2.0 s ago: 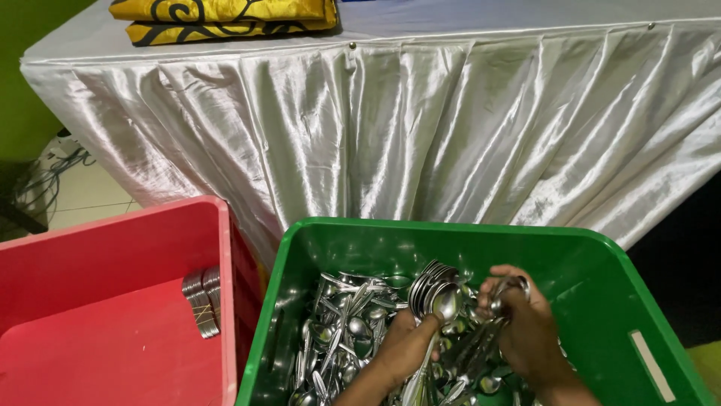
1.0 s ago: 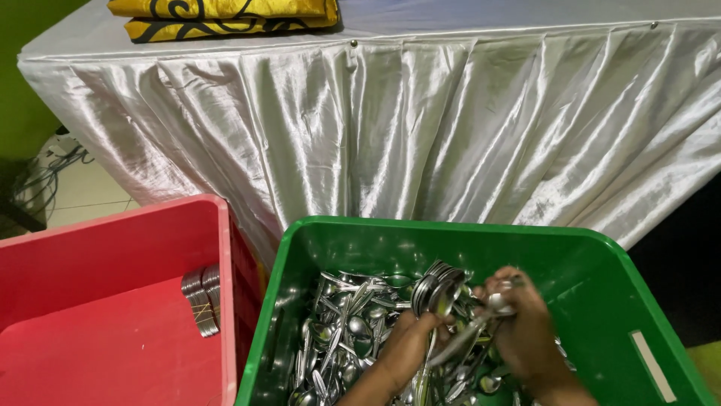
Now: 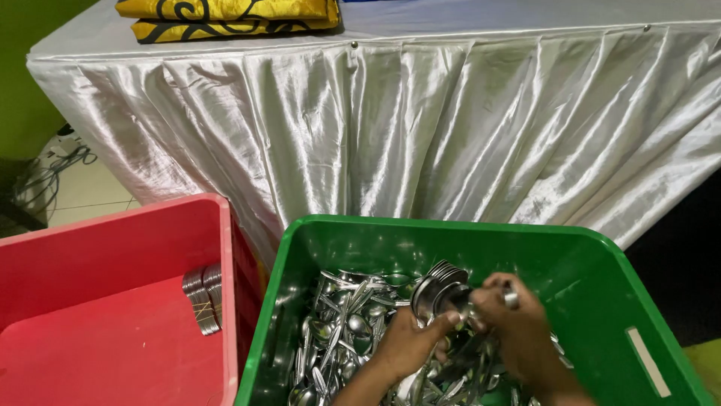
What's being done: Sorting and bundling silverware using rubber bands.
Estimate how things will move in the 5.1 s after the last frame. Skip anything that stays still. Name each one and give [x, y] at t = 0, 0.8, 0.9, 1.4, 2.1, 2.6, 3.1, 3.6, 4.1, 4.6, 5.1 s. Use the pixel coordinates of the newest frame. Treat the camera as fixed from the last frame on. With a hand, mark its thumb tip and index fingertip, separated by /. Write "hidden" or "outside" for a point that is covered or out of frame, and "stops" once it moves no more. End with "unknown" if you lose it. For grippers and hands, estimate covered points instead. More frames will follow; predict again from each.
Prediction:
fanned bunch of steel spoons: [435, 311] [436, 309] [439, 310] [430, 306] [433, 306] [435, 303] [444, 307] [443, 304] [444, 302] [438, 301] [452, 307]
nested stack of steel spoons: [490, 325] [479, 324] [478, 325] [492, 315] [485, 324] [501, 305] [481, 314] [480, 323] [514, 311] [502, 305] [486, 319]
left hand: [456, 318]/[453, 335] [450, 316]/[449, 322] [450, 321]/[449, 344] [436, 304]/[427, 323] [440, 307]/[445, 319] [436, 302]/[452, 321] [443, 310]/[455, 332] [458, 314]/[459, 304] [438, 301]/[456, 326] [434, 302]/[452, 325] [457, 316]/[467, 344]
right hand: [483, 293]/[479, 291] [467, 301]/[466, 293] [460, 306]/[458, 291] [489, 287]/[483, 286] [472, 295]/[471, 285] [514, 277]/[505, 264] [492, 289]/[484, 279] [468, 305]/[470, 289] [531, 278]/[522, 263] [514, 283]/[506, 277] [470, 302]/[470, 291]

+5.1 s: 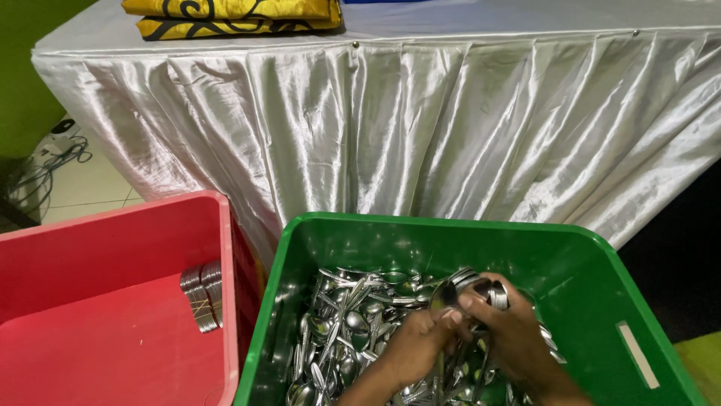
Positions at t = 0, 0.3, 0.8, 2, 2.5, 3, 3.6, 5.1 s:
fanned bunch of steel spoons: [451, 304] [438, 299] [450, 303] [435, 293] [444, 307] [442, 299] [423, 288] [434, 290]
nested stack of steel spoons: [484, 316] [502, 304] [485, 315] [512, 305] [488, 310] [497, 311] [510, 302] [516, 305]
left hand: [456, 313]/[465, 341] [442, 303]/[455, 321] [459, 315]/[464, 339] [437, 297]/[450, 323] [442, 305]/[456, 331] [434, 296]/[444, 339] [428, 291]/[438, 330] [438, 300]/[447, 334]
right hand: [469, 299]/[468, 289] [506, 289]/[502, 271] [468, 298]/[469, 282] [528, 270]/[525, 259] [485, 292]/[483, 277] [490, 292]/[492, 275] [518, 276]/[523, 254] [514, 291]/[512, 279]

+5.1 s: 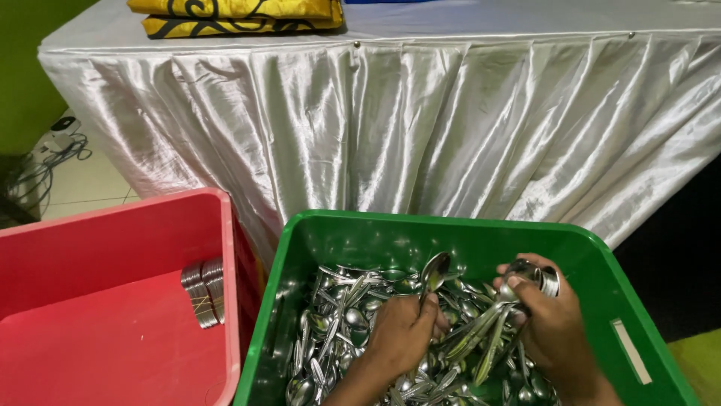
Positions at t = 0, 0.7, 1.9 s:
fanned bunch of steel spoons: [429, 289] [449, 303] hidden
nested stack of steel spoons: [509, 302] [492, 306] [506, 312]
left hand: [433, 299]/[442, 333] [446, 304]/[449, 340] [417, 318]/[396, 294]
right hand: [507, 289]/[505, 277] [500, 292]/[496, 269] [534, 271]/[530, 266]

